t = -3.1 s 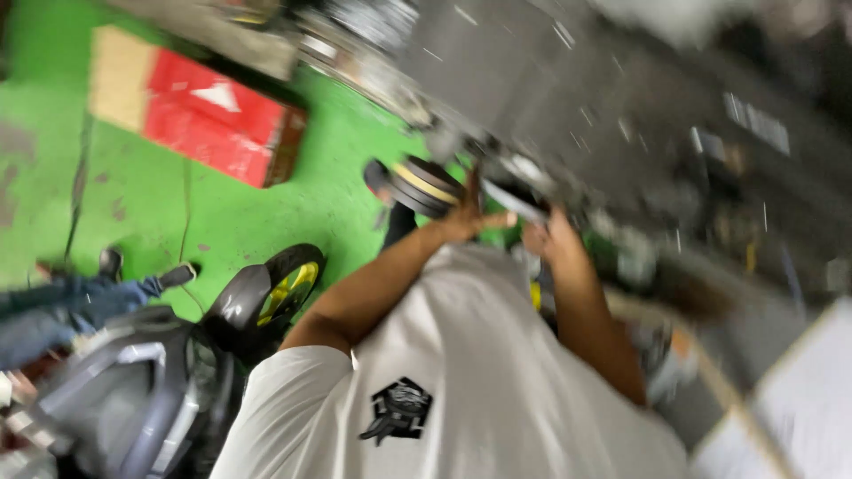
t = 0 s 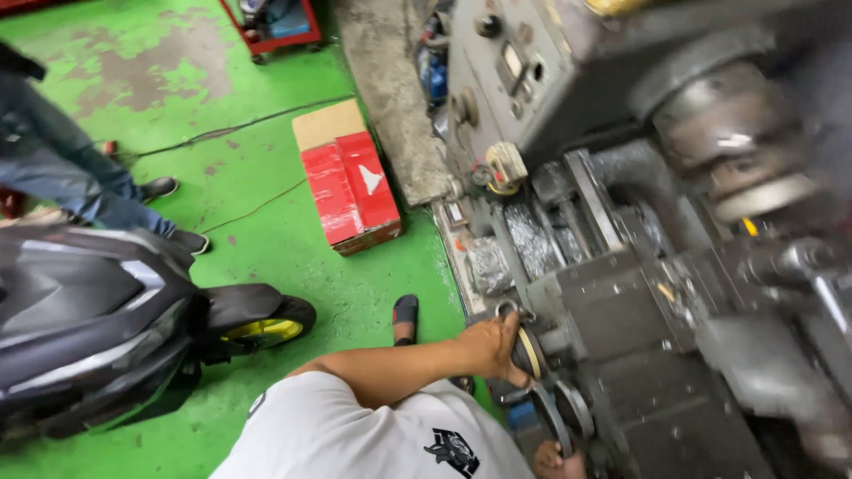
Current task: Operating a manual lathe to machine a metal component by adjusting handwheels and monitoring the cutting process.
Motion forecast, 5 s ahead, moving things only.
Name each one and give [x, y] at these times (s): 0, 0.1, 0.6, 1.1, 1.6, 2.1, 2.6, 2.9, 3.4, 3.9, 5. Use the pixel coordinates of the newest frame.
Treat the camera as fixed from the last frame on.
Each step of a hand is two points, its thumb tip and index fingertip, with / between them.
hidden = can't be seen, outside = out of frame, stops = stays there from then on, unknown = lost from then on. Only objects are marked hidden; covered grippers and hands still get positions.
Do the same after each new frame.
dark handwheel with brass ring: [523, 350] [525, 353] [519, 351] [502, 353] [507, 354] stops
silver handwheel: [552, 415] [549, 419] [536, 420] [532, 420] [537, 419] [538, 420] [537, 422] [537, 422] [531, 420] [539, 420] [542, 420]
left hand: [529, 386]/[514, 311] [530, 386]/[515, 311] [527, 366]/[514, 319] [490, 318]/[517, 366] [489, 317]/[526, 374] [490, 316]/[527, 374] [492, 319]/[528, 374] [494, 320]/[526, 369] [473, 279]/[477, 272] [544, 435]/[534, 382] [565, 428]/[539, 376]
right hand: [569, 437]/[560, 444] [565, 441]/[559, 448] [563, 439]/[547, 454] [549, 435]/[543, 448] [550, 436]/[548, 447] [549, 437]/[547, 448] [549, 438]/[547, 448] [549, 439]/[547, 449] [551, 434]/[537, 447] [550, 432]/[542, 448] [540, 438]/[534, 444]

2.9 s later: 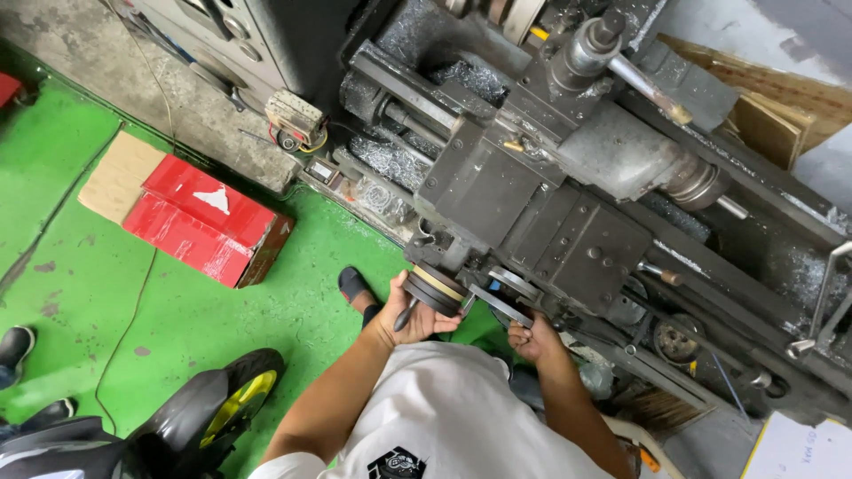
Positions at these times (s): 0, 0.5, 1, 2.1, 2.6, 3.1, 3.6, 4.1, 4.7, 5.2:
left hand: [402, 271]/[458, 287] [353, 255]/[354, 243] [508, 322]/[477, 282] [514, 314]/[473, 281] [467, 327]/[418, 254] [408, 268]/[386, 252] [444, 303]/[416, 266] [440, 296]/[423, 263] [398, 267]/[439, 281] [394, 271]/[457, 298]

